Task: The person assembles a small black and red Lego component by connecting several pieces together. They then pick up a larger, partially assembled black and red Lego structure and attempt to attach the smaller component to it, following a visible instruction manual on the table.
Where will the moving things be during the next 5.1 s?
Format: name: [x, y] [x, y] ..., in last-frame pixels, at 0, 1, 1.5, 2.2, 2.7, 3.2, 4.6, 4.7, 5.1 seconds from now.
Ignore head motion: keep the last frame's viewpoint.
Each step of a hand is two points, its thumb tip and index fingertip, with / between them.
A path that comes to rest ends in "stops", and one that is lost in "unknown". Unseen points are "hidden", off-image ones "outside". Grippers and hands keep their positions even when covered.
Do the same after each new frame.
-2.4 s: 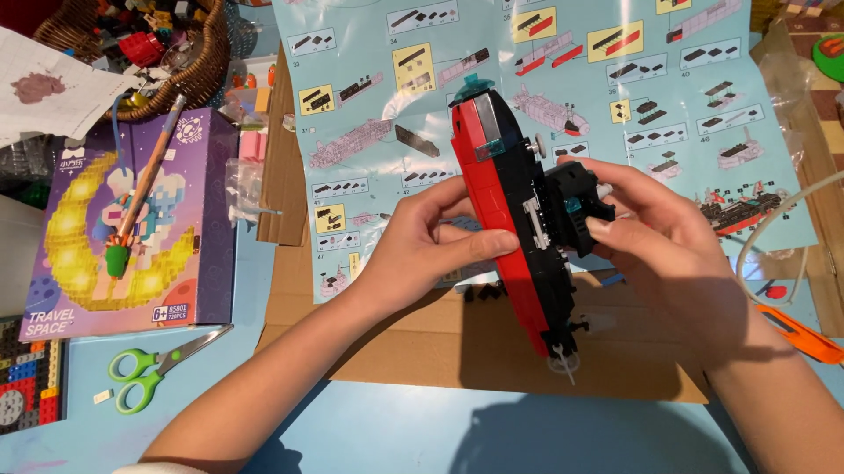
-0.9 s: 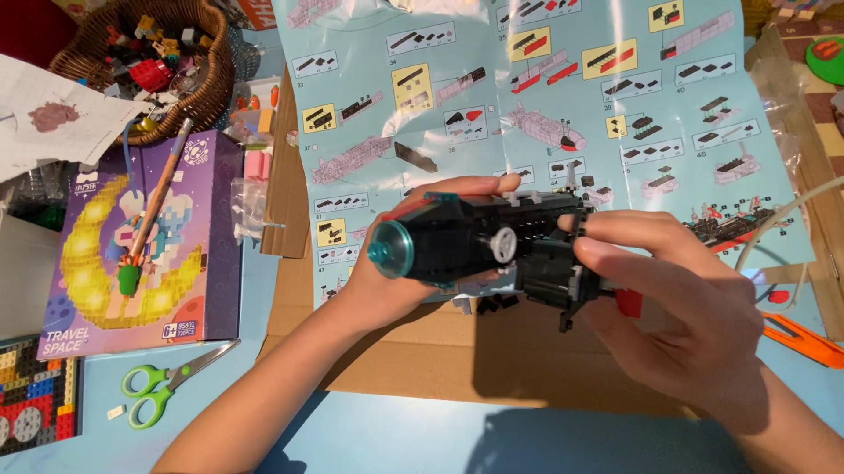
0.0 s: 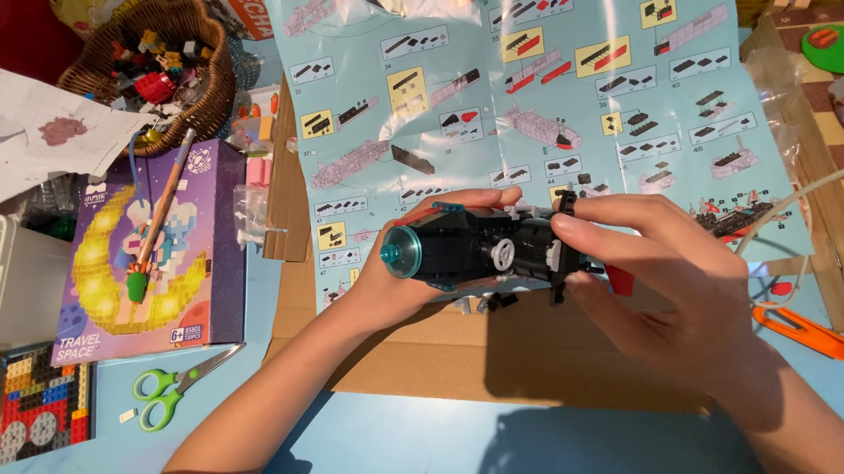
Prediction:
black and red Lego submarine hull: [468, 249] [468, 232] [469, 222] [471, 218] [476, 227] [466, 216] [442, 180] [444, 181] [449, 180]
small black Lego conning tower: [549, 250] [545, 241] [549, 232] [551, 225] [555, 231] [543, 215] [448, 140] [455, 138] [469, 134]
left hand: [492, 268]/[499, 195] [499, 278]/[499, 202] [496, 277]/[492, 248] [498, 267]/[500, 220] [503, 276]/[501, 228] [494, 253]/[490, 186] [423, 189]/[431, 168] [423, 191]/[435, 165] [431, 193]/[438, 171]
right hand: [578, 274]/[569, 227] [571, 264]/[566, 203] [571, 259]/[564, 190] [587, 238]/[580, 204] [591, 251]/[582, 218] [573, 231]/[568, 199] [463, 151]/[464, 135] [473, 150]/[470, 136] [488, 142]/[479, 119]

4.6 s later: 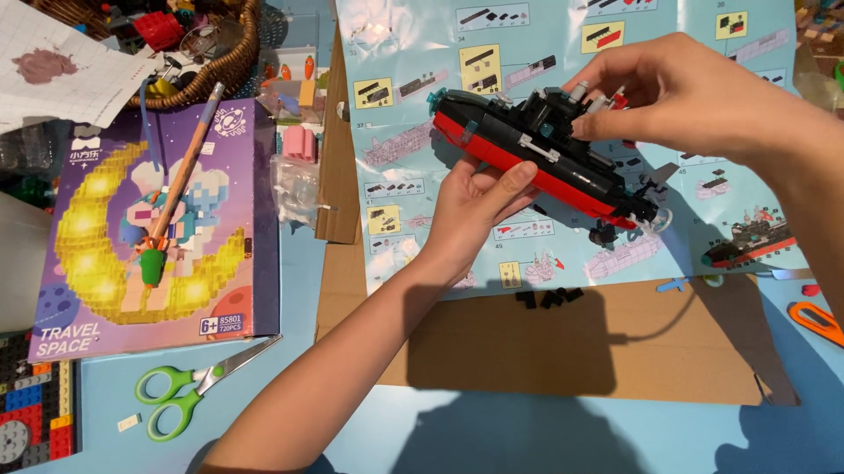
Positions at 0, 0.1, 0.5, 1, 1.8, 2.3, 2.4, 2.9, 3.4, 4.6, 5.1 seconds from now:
black and red Lego submarine hull: [537, 161] [544, 161] [547, 161] [551, 168] [523, 157] [523, 154] [521, 153] [523, 150] [525, 148] stops
small black Lego conning tower: [554, 118] [565, 116] [572, 115] [599, 117] [597, 136] [599, 137] [597, 135] [598, 131] [579, 127] [590, 111] [575, 116]
left hand: [525, 167]/[516, 147] [531, 169]/[524, 145] [535, 173]/[526, 151] [530, 169]/[525, 148] [493, 126]/[535, 138] [494, 124]/[535, 134] [493, 125]/[532, 135] [495, 122]/[530, 137] [505, 133]/[518, 121] [507, 135]/[518, 117] [512, 144]/[507, 118]
right hand: [575, 131]/[570, 114] [587, 130]/[581, 116] [599, 124]/[582, 100] [632, 118]/[619, 137] [621, 139]/[585, 149] [624, 144]/[584, 142] [624, 143]/[583, 142] [623, 140]/[590, 144] [592, 144]/[591, 115] [613, 115]/[584, 123] [590, 129]/[587, 111]

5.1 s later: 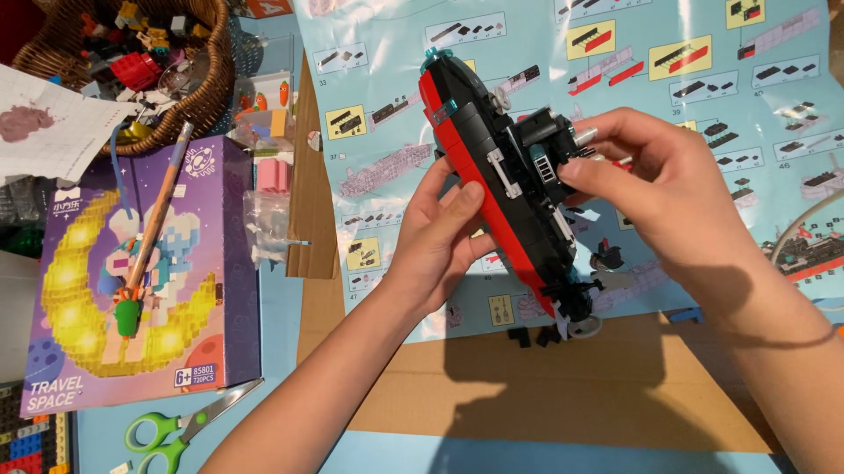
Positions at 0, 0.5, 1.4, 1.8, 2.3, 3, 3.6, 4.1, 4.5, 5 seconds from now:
black and red Lego submarine hull: [502, 187] [504, 186] [472, 152] [458, 151] [482, 148] [502, 154] [498, 141] [501, 150] stops
small black Lego conning tower: [550, 153] [547, 152] [572, 170] [555, 196] [569, 160] [574, 155] [584, 158] [574, 153] [571, 167] [589, 154]
left hand: [479, 189]/[480, 153] [484, 191]/[478, 153] [490, 210]/[481, 157] [486, 214]/[483, 138] [497, 213]/[468, 137] [510, 209]/[470, 158] [509, 199]/[473, 148] [511, 200]/[481, 156] [508, 201]/[484, 160] [512, 201]/[490, 136]
right hand: [567, 169]/[565, 146] [560, 176]/[565, 139] [586, 196]/[602, 123] [571, 216]/[591, 156] [589, 195]/[591, 108] [604, 163]/[590, 123] [613, 173]/[614, 141] [600, 170]/[604, 141] [596, 180]/[598, 159] [617, 172]/[624, 144]

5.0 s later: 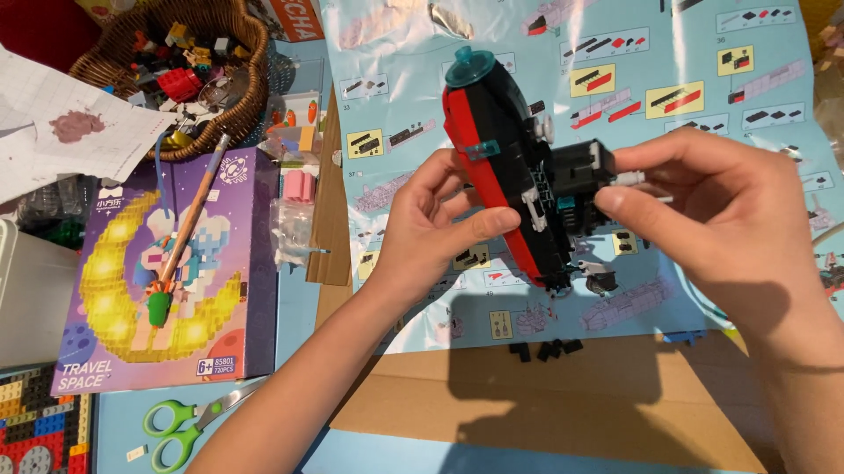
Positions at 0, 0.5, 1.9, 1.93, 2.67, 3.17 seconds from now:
black and red Lego submarine hull: [508, 174] [507, 176] [506, 174] [508, 173] [663, 210] outside
small black Lego conning tower: [580, 179] [573, 181] [574, 184] [576, 185] [738, 203] outside
left hand: [510, 216]/[494, 160] [516, 221]/[495, 170] [521, 237]/[490, 188] [522, 237]/[493, 188] [680, 291]/[621, 194] unknown
right hand: [603, 196]/[611, 172] [593, 198]/[596, 176] [548, 268]/[480, 266] [543, 269]/[475, 264] [730, 264]/[602, 211] outside

